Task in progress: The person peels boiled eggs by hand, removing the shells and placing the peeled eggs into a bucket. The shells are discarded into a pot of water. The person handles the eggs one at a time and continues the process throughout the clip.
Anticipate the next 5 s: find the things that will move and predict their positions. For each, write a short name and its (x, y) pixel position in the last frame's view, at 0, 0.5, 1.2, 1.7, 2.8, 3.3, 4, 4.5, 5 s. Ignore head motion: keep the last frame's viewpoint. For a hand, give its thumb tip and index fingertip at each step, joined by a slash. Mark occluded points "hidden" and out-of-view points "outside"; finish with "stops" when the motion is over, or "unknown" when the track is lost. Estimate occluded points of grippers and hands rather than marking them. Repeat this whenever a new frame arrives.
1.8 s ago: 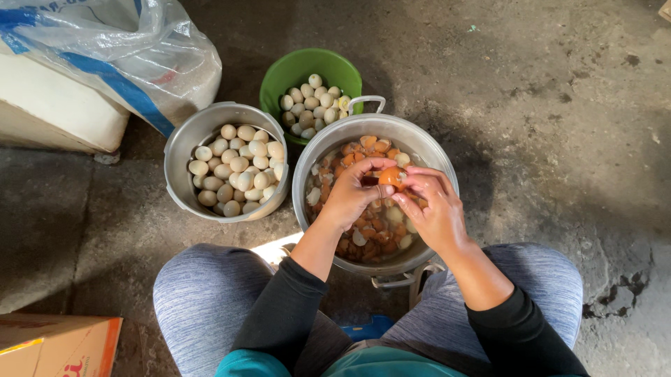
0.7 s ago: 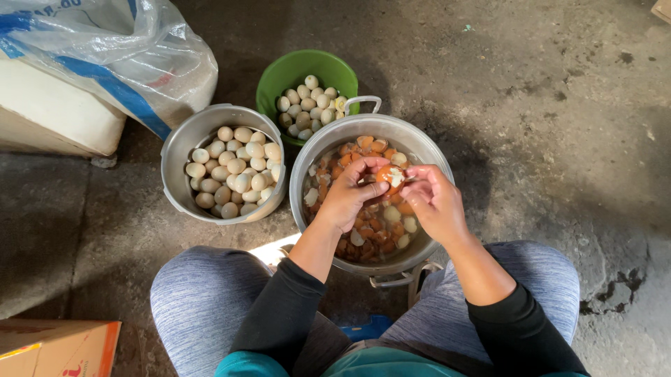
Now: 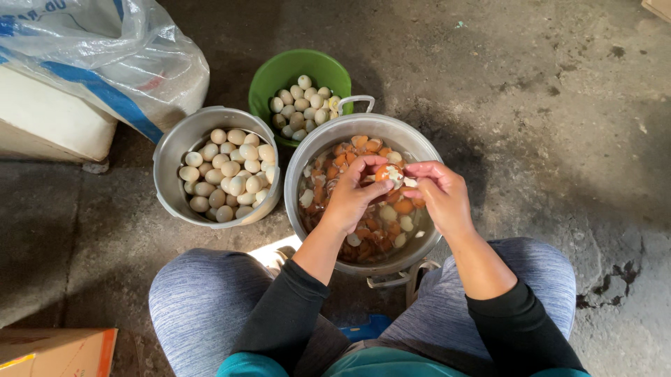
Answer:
boiled egg: (388, 176) (389, 178) (391, 185) (389, 182) (389, 182) (390, 183) (389, 184) (385, 185) (379, 188)
left hand: (390, 182)/(386, 162) (398, 194)/(393, 164) (398, 201)/(393, 171) (397, 200)/(393, 170) (393, 202)/(390, 171) (390, 197)/(390, 171) (383, 179)/(388, 168) (373, 172)/(385, 169) (386, 191)/(388, 176)
right hand: (417, 180)/(409, 168) (405, 185)/(403, 169) (416, 176)/(419, 171) (404, 188)/(404, 179) (398, 194)/(395, 172) (408, 188)/(398, 172) (398, 196)/(392, 165) (409, 186)/(401, 170) (418, 176)/(412, 173)

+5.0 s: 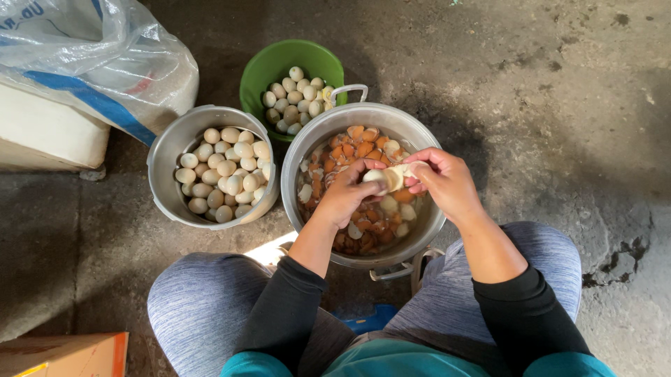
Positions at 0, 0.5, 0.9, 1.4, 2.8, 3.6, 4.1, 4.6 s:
boiled egg: (374, 181) (353, 180) (347, 211) (348, 209) hidden hidden hidden hidden
left hand: (382, 183)/(383, 168) (349, 170)/(352, 166) (351, 199)/(352, 201) (344, 197)/(347, 195) (282, 172)/(303, 168) (316, 171)/(321, 171) (314, 175)/(321, 174) (365, 188)/(376, 180)
right hand: (414, 166)/(407, 163) (397, 209)/(393, 189) (408, 182)/(411, 186) (408, 190)/(409, 192) (372, 189)/(379, 181) (365, 210)/(369, 202) (358, 235)/(368, 220) (380, 213)/(381, 177)

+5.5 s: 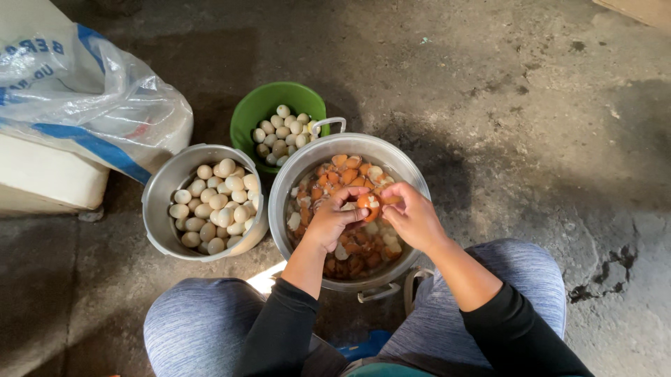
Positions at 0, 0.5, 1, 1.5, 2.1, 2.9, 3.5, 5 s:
boiled egg: (367, 206) (366, 203) (363, 197) (366, 199) (360, 192) (361, 191) (358, 192) (335, 214)
left hand: (367, 210)/(367, 191) (371, 207)/(369, 193) (367, 206)/(362, 189) (369, 209)/(366, 189) (365, 203)/(354, 182) (355, 191)/(355, 179) (349, 191)/(356, 180) (325, 203)/(335, 199)
right hand: (382, 208)/(385, 197) (379, 206)/(379, 194) (376, 204)/(372, 187) (383, 192)/(381, 180) (373, 197)/(370, 185) (381, 189)/(375, 175) (385, 199)/(375, 178) (387, 186)/(385, 188)

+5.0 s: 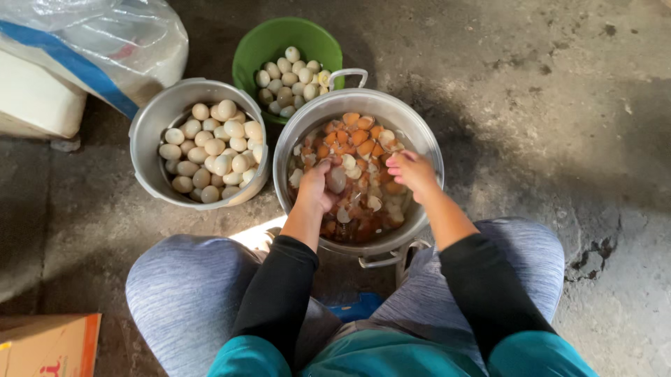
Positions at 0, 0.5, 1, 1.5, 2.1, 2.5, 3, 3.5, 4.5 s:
boiled egg: (335, 179) (337, 188) (338, 197) (229, 129) hidden hidden hidden hidden hidden
left hand: (327, 166)/(337, 163) (330, 183)/(332, 183) (339, 181)/(337, 187) (271, 152)/(292, 143) (316, 148)/(328, 150) (330, 151)/(337, 152) (363, 161)/(370, 164) (382, 163)/(391, 165) (368, 130)/(369, 131)
right hand: (395, 157)/(393, 158) (362, 168)/(355, 175) (395, 185)/(399, 166) (372, 179)/(380, 167) (345, 223)/(348, 216) (346, 215)/(357, 202) (334, 219)/(344, 208) (333, 240)/(341, 233) (368, 162)/(365, 159)

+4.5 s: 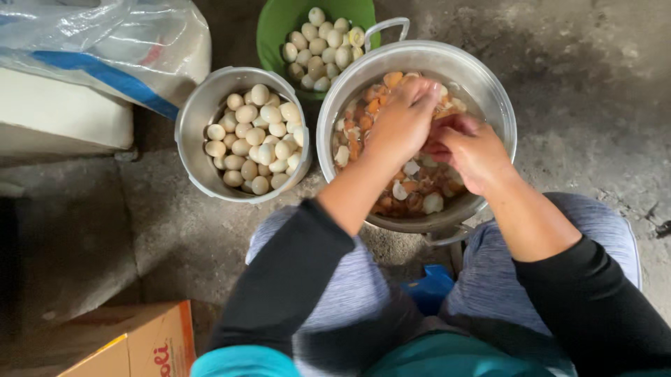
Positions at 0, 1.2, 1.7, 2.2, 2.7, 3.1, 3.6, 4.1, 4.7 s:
left hand: (433, 89)/(432, 88) (435, 83)/(433, 73) (427, 137)/(431, 114) (431, 152)/(430, 127) (432, 151)/(427, 125) (437, 155)/(427, 128) (439, 154)/(429, 127) (417, 137)/(423, 127) (444, 160)/(435, 124)
right hand: (436, 127)/(430, 123) (393, 149)/(385, 137) (446, 153)/(446, 119) (444, 165)/(454, 149) (448, 164)/(458, 146) (444, 174)/(457, 159) (458, 160)/(457, 124) (480, 131)/(460, 122) (457, 148)/(450, 123)

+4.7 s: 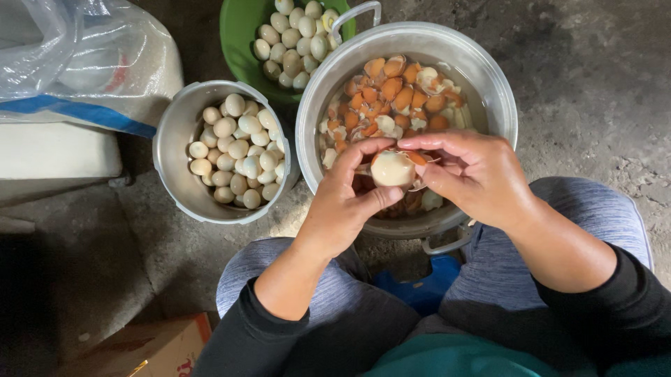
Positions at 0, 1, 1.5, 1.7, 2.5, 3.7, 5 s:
boiled egg: (392, 171) (383, 177) (364, 166) (357, 158) (365, 150) (217, 144) hidden
left hand: (401, 191)/(391, 145) (401, 198)/(381, 157) (346, 154)/(366, 143) (343, 143)/(360, 135) (364, 133)/(366, 132) (214, 141)/(243, 133) (365, 163)/(365, 141)
right hand: (420, 170)/(408, 141) (405, 186)/(395, 152) (438, 155)/(418, 136) (443, 121)/(425, 122) (409, 113)/(405, 115) (359, 206)/(370, 206) (383, 198)/(393, 182)

